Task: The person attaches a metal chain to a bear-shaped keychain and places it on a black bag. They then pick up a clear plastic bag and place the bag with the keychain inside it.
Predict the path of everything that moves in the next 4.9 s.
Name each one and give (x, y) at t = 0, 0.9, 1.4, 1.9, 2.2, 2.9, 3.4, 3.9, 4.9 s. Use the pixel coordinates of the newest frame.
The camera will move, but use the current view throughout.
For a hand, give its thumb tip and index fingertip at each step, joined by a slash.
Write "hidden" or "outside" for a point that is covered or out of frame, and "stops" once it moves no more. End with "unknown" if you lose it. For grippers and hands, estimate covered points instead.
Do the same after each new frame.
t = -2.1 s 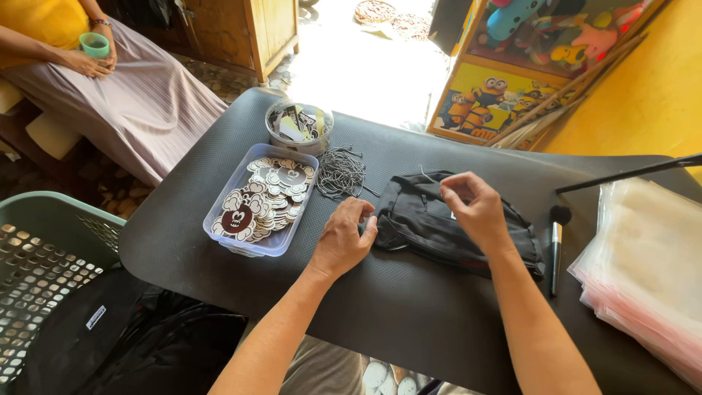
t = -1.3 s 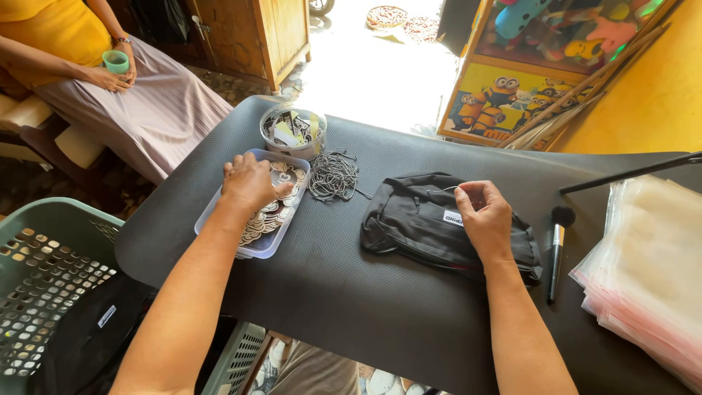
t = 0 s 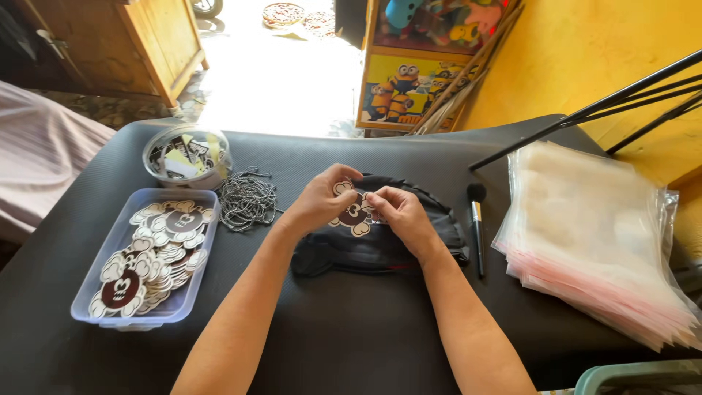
brown and white bear-shaped tag: (352, 211) (338, 176) (350, 176) (350, 175) (350, 177) (342, 173) (346, 180) (348, 183) (348, 185)
thin black and white chain cord: hidden (370, 186) (369, 199) (364, 201) (366, 198) (369, 201) (361, 196) hidden hidden
left hand: (355, 193)/(361, 175) (336, 180)/(340, 175) (341, 181)/(351, 175) (340, 181)/(352, 175) (341, 183)/(349, 176) (338, 179)/(336, 185) (344, 184)/(340, 192) (349, 187)/(342, 197) (346, 186)/(342, 197)
right hand: (368, 194)/(366, 204) (377, 187)/(376, 182) (374, 191)/(374, 182) (371, 194)/(373, 188) (371, 196)/(373, 188) (373, 200)/(371, 196) (365, 200)/(364, 195) (362, 199)/(362, 194) (358, 204)/(351, 199)

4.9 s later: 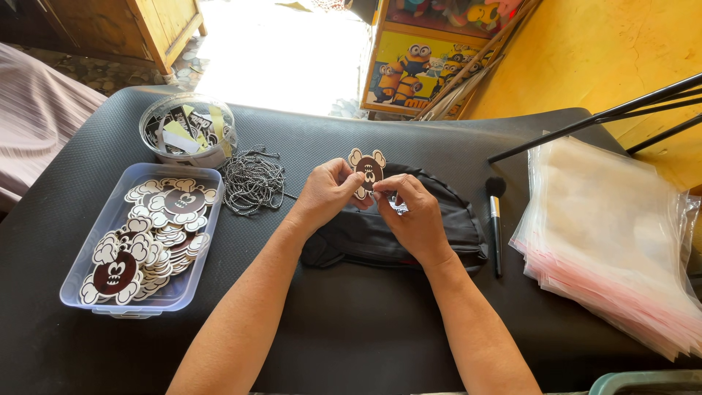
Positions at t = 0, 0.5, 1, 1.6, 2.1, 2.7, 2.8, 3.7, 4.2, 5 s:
brown and white bear-shaped tag: (367, 172) (366, 172) (365, 174) (366, 165) (370, 164) (366, 163) (365, 165) (368, 164) (368, 153) (380, 161)
thin black and white chain cord: hidden hidden hidden (383, 181) (395, 183) (398, 190) (397, 191) (388, 185) (386, 178) (374, 184)
left hand: (366, 174)/(360, 185) (365, 172)/(359, 182) (364, 172)/(357, 185) (359, 168)/(358, 178) (351, 161)/(358, 171) (347, 159)/(351, 168) (347, 159)/(350, 167) (353, 157)/(358, 168) (358, 167)/(357, 165) (373, 175)/(367, 180)
right hand: (378, 194)/(372, 189) (378, 194)/(371, 188) (377, 196)/(369, 191) (385, 182)/(383, 177) (421, 171)/(418, 162) (427, 170)/(427, 167) (408, 185)/(409, 171) (395, 182)/(396, 185) (391, 180)/(389, 171) (381, 187)/(385, 186)

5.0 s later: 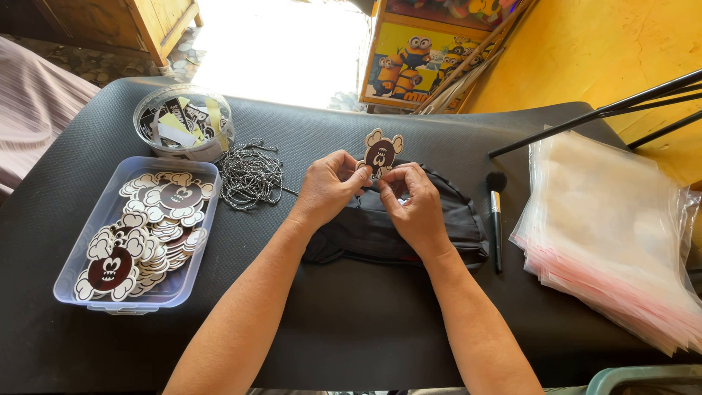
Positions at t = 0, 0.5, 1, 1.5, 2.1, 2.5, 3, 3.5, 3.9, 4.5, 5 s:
brown and white bear-shaped tag: (380, 155) (381, 157) (381, 159) (380, 157) (378, 156) (377, 157) (377, 159) (379, 162) (382, 166) (381, 169) (371, 175)
thin black and white chain cord: (374, 179) hidden hidden hidden hidden hidden hidden hidden hidden hidden (372, 198)
left hand: (372, 170)/(366, 174) (372, 173)/(367, 177) (371, 173)/(368, 177) (369, 171)/(367, 175) (370, 170)/(367, 174) (371, 170)/(367, 176) (370, 173)/(367, 179) (374, 175)/(373, 179) (371, 190)/(374, 180) (371, 189)/(374, 181) (365, 189)/(368, 181)
right hand: (381, 182)/(385, 181) (380, 183)/(385, 184) (375, 185)/(380, 185) (372, 186)/(376, 184) (372, 186)/(376, 182) (374, 185)/(378, 180) (374, 187)/(378, 183) (373, 187)/(377, 180) (370, 191)/(376, 180) (372, 192)/(374, 180) (369, 203)/(369, 187)

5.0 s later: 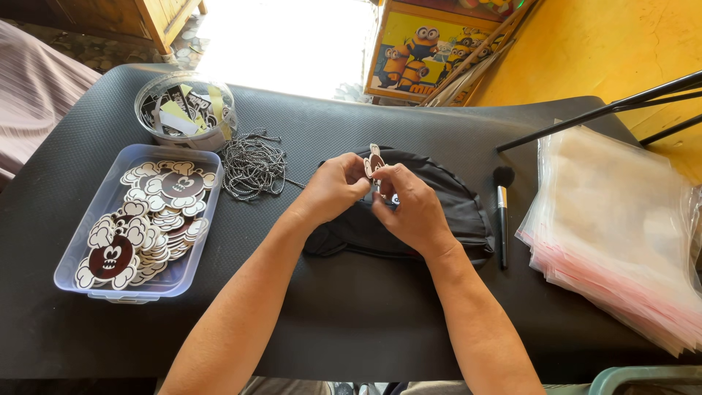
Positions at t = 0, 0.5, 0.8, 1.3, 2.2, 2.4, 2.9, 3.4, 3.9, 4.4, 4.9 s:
brown and white bear-shaped tag: (376, 167) (365, 196) (360, 202) (358, 192) (358, 192) (358, 192) (358, 192) (352, 197) stops
thin black and white chain cord: (376, 191) (347, 207) (331, 216) (331, 216) (331, 216) (331, 216) (331, 216) (340, 208) (330, 221) (326, 227) (329, 220)
narrow black and white label: hidden hidden hidden hidden (344, 104) (355, 117) (381, 151) (408, 185) stops
left hand: (369, 182)/(373, 173) (331, 208)/(335, 194) (325, 192)/(320, 194) (217, 97)/(193, 97) (315, 102)/(319, 106) (415, 194)/(424, 168) (328, 208)/(317, 205) (336, 215)/(328, 216) (317, 226)/(315, 222) (314, 234)/(305, 235) (323, 225)/(314, 224)
right hand: (374, 195)/(374, 179) (367, 212)/(370, 208) (356, 220)/(357, 213) (375, 178)/(378, 183) (430, 149)/(423, 159) (455, 147)/(445, 157) (363, 204)/(362, 189) (341, 220)/(340, 215) (339, 227)/(342, 224) stops

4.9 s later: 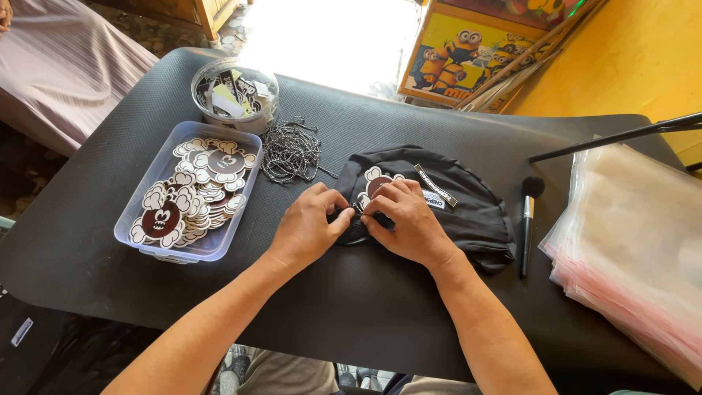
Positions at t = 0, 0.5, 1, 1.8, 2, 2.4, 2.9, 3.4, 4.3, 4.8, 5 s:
brown and white bear-shaped tag: (380, 189) (383, 183) (370, 183) (367, 185) (364, 186) (364, 187) (365, 185) (366, 187) (362, 185) stops
thin black and white chain cord: (356, 210) (357, 201) (357, 198) (354, 209) (349, 212) (345, 214) (351, 207) (348, 204) (343, 202) stops
left hand: (351, 214)/(343, 212) (348, 198)/(349, 201) (351, 198)/(355, 202) (350, 215)/(339, 220) (342, 211)/(339, 218) (339, 210)/(338, 216) (343, 205)/(345, 211) (336, 200)/(338, 206) stops
right hand: (364, 219)/(367, 216) (365, 211)/(368, 210) (359, 204)/(360, 203) (357, 205)/(361, 202) (358, 205)/(358, 203) (356, 209)/(353, 208) (360, 210)/(355, 206) (359, 206)/(356, 203) (353, 203)/(347, 199) (350, 204)/(344, 202) (349, 206)/(344, 204)

